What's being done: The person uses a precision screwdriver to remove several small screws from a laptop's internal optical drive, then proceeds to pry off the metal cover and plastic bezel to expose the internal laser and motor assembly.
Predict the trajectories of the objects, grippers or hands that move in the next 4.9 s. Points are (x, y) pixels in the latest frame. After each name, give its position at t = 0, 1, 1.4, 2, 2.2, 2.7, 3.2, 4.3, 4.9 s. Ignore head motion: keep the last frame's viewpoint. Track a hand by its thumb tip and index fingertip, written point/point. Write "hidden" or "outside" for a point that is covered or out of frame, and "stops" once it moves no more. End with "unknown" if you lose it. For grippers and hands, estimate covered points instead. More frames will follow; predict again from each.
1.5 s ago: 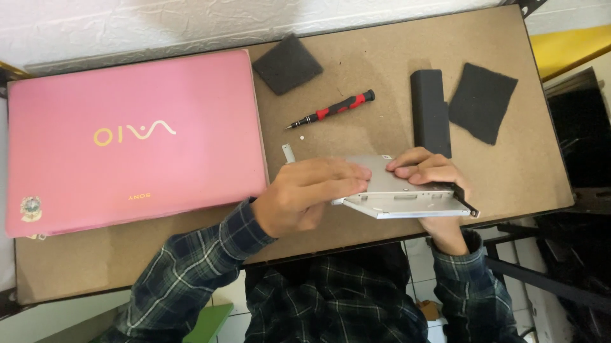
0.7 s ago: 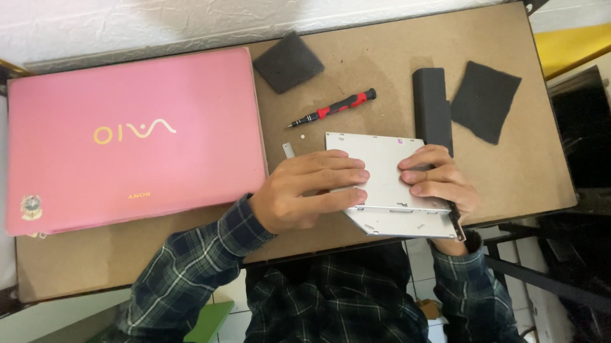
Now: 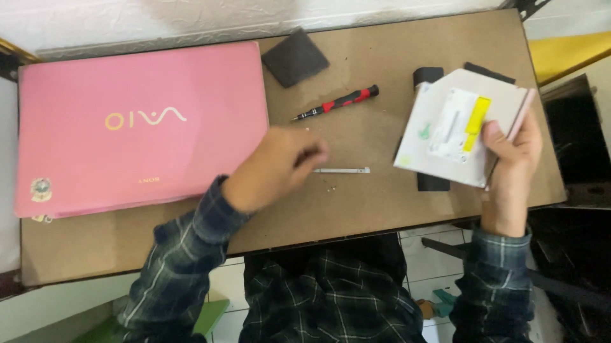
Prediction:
silver laptop optical drive: (461, 129) (525, 142) (480, 138) (485, 150) (479, 148) (474, 147) (472, 147) (478, 147) (477, 147)
black laptop battery: (432, 129) (432, 129) (412, 129) (409, 125) stops
left hand: (328, 158)/(322, 162) (316, 194)/(326, 212) (317, 192)/(328, 209) (314, 193)/(326, 207) (316, 194)/(327, 203) (338, 181)/(345, 181) (318, 196)/(318, 202) (464, 160)/(461, 165) (463, 153)/(460, 163)
right hand: (486, 123)/(502, 91) (552, 134)/(565, 120) (503, 125)/(507, 107) (505, 141)/(510, 131) (497, 137)/(511, 133) (501, 142)/(516, 122) stops

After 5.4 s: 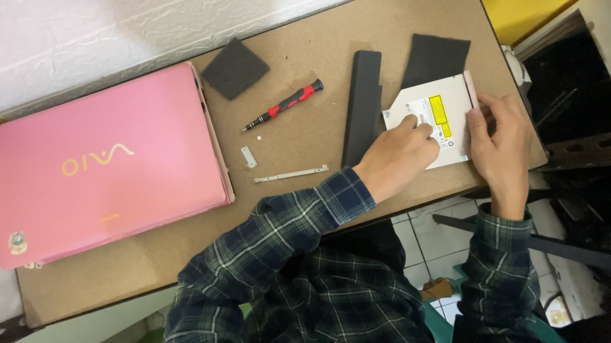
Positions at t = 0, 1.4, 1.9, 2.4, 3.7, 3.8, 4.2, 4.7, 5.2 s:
silver laptop optical drive: (432, 122) (439, 123) (460, 128) (384, 141) (345, 177) (346, 179) (367, 195) (363, 189) (326, 141)
left hand: (418, 151)/(420, 150) (303, 145)/(300, 154) (311, 137)/(318, 138) (329, 165)/(333, 136) (297, 173)/(303, 169) (294, 176)/(304, 174) (295, 182)/(304, 183) (296, 177)/(310, 171) (282, 171)/(264, 98)
right hand: (473, 111)/(474, 98) (482, 110)/(480, 106) (518, 122)/(520, 111) (441, 137)/(450, 130) (362, 146)/(368, 141) (362, 153)/(369, 144) (383, 155)/(390, 156) (384, 179)/(397, 152) (410, 126)/(436, 90)

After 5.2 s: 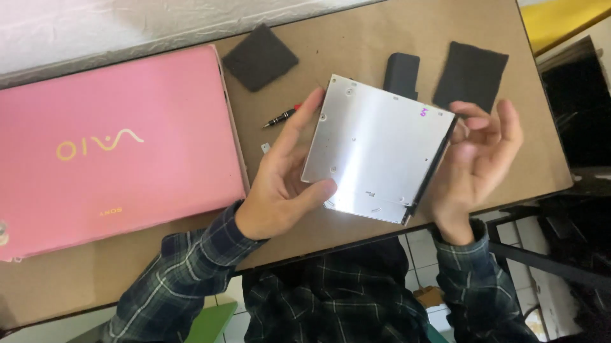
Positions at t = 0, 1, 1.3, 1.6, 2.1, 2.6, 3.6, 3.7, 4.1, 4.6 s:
silver laptop optical drive: (377, 150) (404, 187) (377, 187) (373, 186) (381, 192) (382, 177) (363, 134) (350, 138) (355, 141) (356, 140)
left hand: (335, 181)/(315, 97) (325, 178)/(364, 165) (322, 187)/(347, 157) (340, 182)/(345, 158) (352, 199)/(349, 176) (355, 192)/(344, 178) (291, 131)/(283, 90) (283, 128)/(273, 84) (288, 133)/(280, 92) (288, 132)/(280, 92)
right hand: (466, 142)/(501, 106) (416, 189)/(496, 180) (408, 224)/(476, 203) (405, 207)/(461, 194) (403, 204)/(429, 186) (406, 166)/(443, 135) (419, 174)/(415, 126) (395, 192)/(390, 137) (380, 211)/(395, 152) (381, 207)/(397, 152)

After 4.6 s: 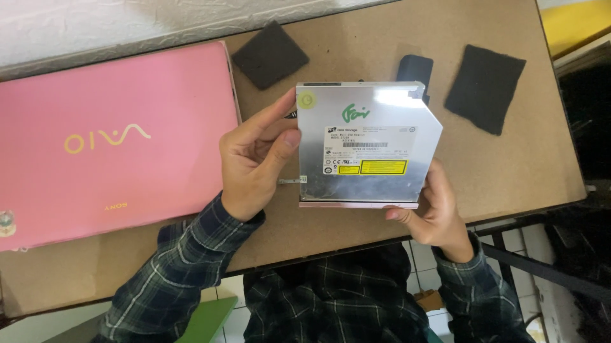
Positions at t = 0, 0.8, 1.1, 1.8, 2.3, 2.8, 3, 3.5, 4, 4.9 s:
silver laptop optical drive: (366, 145) (367, 149) (370, 165) (399, 188) (399, 188) (376, 182) (350, 177) (372, 179) (383, 184) (377, 175)
left hand: (297, 135)/(290, 94) (314, 151)/(288, 87) (315, 155)/(324, 141) (342, 195)/(351, 191) (338, 191)/(351, 193) (337, 170)/(341, 161) (337, 172)/(340, 157) (350, 203)/(347, 157) (348, 204)/(345, 183) (336, 192)/(356, 201)
right hand: (388, 212)/(406, 157) (395, 194)/(411, 158) (405, 178)/(410, 155) (413, 179)/(425, 139) (410, 177)/(425, 139) (445, 196)/(455, 205) (397, 189)/(412, 148) (433, 173)/(415, 168) (427, 162)/(440, 148) (420, 188)/(417, 173)

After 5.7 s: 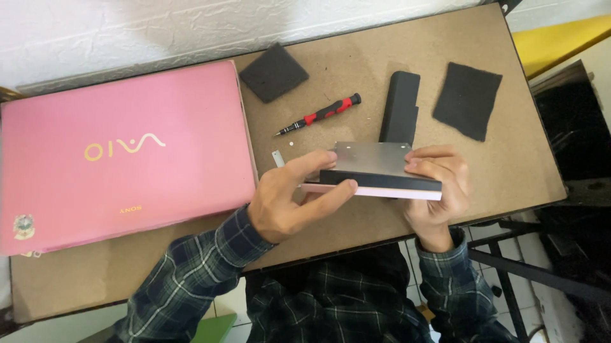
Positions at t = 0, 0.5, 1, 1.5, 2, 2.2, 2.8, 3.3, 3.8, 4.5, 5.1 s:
silver laptop optical drive: (370, 171) (368, 156) (360, 144) (385, 172) (376, 166) (383, 176) (388, 181) (405, 174) (370, 183) (373, 177) (345, 140)
left hand: (334, 186)/(356, 188) (322, 170)/(313, 105) (320, 175)/(303, 103) (349, 232)/(354, 149) (331, 217)/(339, 145) (357, 261)/(365, 161) (368, 262)/(372, 173) (356, 213)/(356, 164) (316, 193)/(337, 184) (317, 175)/(335, 177) (305, 158)/(307, 112)
right hand: (414, 175)/(407, 167) (390, 182)/(397, 191) (389, 184)/(424, 158) (399, 164)/(393, 126) (413, 170)/(406, 124) (403, 165)/(392, 134) (384, 167)/(365, 141) (417, 168)/(436, 152) (386, 190)/(412, 167) (398, 200)/(431, 195) (431, 156)/(446, 119)

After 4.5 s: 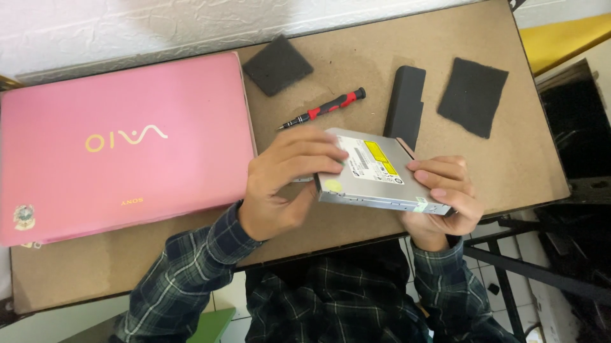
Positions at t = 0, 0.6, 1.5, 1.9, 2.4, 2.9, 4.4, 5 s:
silver laptop optical drive: (377, 172) (349, 135) (352, 159) (392, 158) (397, 183) (387, 190) (380, 157) (376, 175)
left hand: (321, 170)/(339, 171) (309, 153)/(311, 107) (306, 155)/(322, 140) (326, 174)/(328, 151) (338, 192)/(351, 187) (342, 187)/(349, 178) (331, 186)/(330, 133) (322, 172)/(332, 161)
right hand: (402, 196)/(436, 191) (435, 152)/(452, 116) (395, 190)/(451, 115) (407, 164)/(403, 129) (390, 171)/(394, 140) (414, 185)/(411, 151) (397, 181)/(419, 161) (380, 166)/(392, 146)

